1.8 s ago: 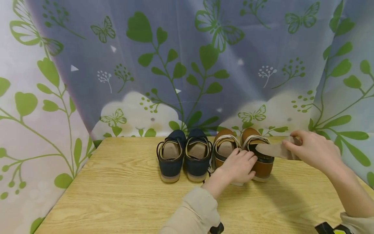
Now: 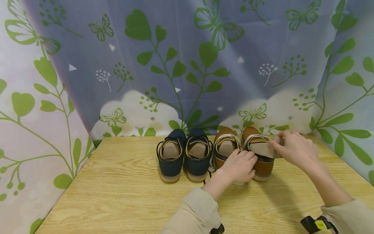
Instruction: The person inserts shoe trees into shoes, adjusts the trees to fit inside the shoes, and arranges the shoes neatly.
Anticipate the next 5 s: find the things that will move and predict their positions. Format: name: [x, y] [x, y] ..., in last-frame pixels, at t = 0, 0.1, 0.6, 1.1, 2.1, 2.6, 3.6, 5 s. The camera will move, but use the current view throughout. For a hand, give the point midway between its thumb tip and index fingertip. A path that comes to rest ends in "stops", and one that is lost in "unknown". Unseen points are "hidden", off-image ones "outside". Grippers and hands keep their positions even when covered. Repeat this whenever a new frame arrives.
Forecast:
beige cardboard shoe tree: [265, 148] [265, 148] [264, 148] [263, 148] [260, 148] [258, 147] [256, 147] [255, 146]
right hand: [269, 137] [269, 137] [267, 136] [266, 136] [262, 136] [258, 137] [256, 144] [254, 144]

